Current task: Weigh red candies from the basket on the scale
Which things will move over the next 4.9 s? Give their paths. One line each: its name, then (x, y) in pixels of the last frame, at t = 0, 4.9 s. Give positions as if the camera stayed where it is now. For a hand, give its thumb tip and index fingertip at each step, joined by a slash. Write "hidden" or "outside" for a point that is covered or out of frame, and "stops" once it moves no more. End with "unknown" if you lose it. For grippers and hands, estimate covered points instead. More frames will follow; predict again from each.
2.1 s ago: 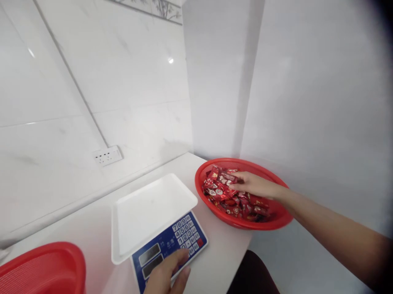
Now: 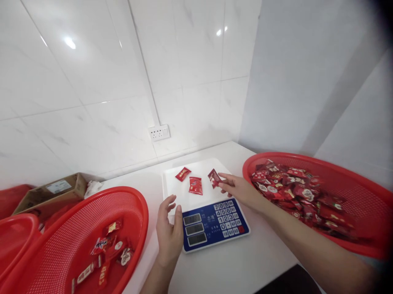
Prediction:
right hand: (218, 184)/(213, 175) (286, 182)/(282, 181)

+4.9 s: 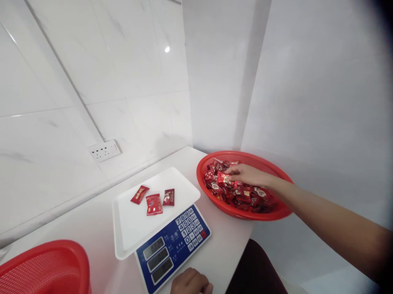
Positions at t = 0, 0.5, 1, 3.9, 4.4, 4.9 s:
red candy with gold patch: (223, 178) (196, 231) (201, 248) (139, 219) stops
right hand: (227, 179)/(224, 178) (194, 228)/(191, 226) (196, 251)/(198, 257) (246, 182)/(238, 179) (239, 186)/(235, 184) (242, 192)/(237, 194)

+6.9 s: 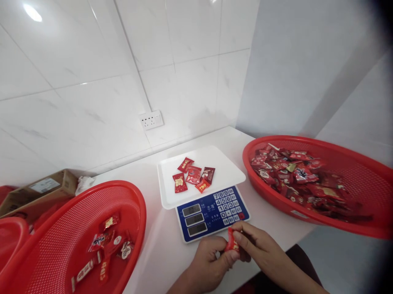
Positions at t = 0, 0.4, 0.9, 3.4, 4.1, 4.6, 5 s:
small orange-red candy: (232, 242) (232, 247) (235, 248) hidden (235, 250) (231, 245) (233, 249)
left hand: (239, 252)/(245, 271) (239, 256)/(240, 269) (237, 255)/(233, 264) unknown
right hand: (230, 231)/(227, 240) (226, 238)/(237, 250) (209, 189)/(202, 177) (219, 189)/(217, 192) (232, 248)/(241, 271) (227, 242)/(239, 265) (229, 244)/(246, 261)

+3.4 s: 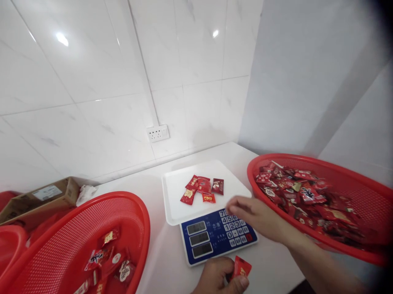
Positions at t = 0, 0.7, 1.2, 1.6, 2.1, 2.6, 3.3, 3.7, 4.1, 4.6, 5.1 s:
red candy with white and blue print: (203, 185) (203, 185) (203, 185) (203, 185) (203, 185) (203, 185) (203, 185) (212, 178) (211, 183) stops
small orange-red candy: hidden (245, 277) (241, 271) (242, 276) (227, 224) (196, 201) (198, 200) stops
right hand: (227, 206)/(224, 209) (242, 273)/outside (236, 267)/outside (239, 268)/(258, 292) (230, 220)/(237, 235) (203, 197)/(198, 185) (189, 203)/(184, 193) (206, 193)/(204, 181) (268, 210)/(261, 190) (289, 223)/(280, 208) (290, 223)/(281, 208)

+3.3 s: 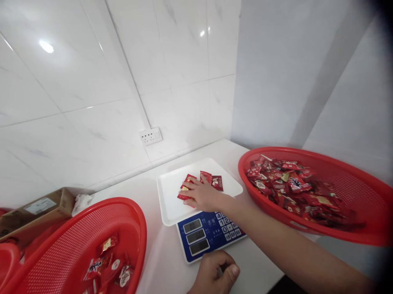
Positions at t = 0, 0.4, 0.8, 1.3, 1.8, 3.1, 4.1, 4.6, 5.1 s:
left hand: (234, 265)/(236, 272) (237, 265)/(238, 275) (247, 279)/(245, 282) (257, 291)/(250, 290) outside/(250, 291) unknown
right hand: (183, 203)/(179, 194) (200, 191)/(197, 180) (256, 202)/(250, 184) (277, 213)/(269, 199) (278, 212)/(270, 199) (279, 213)/(269, 198) (277, 213)/(270, 198) (297, 190)/(283, 177) (289, 193)/(285, 196)

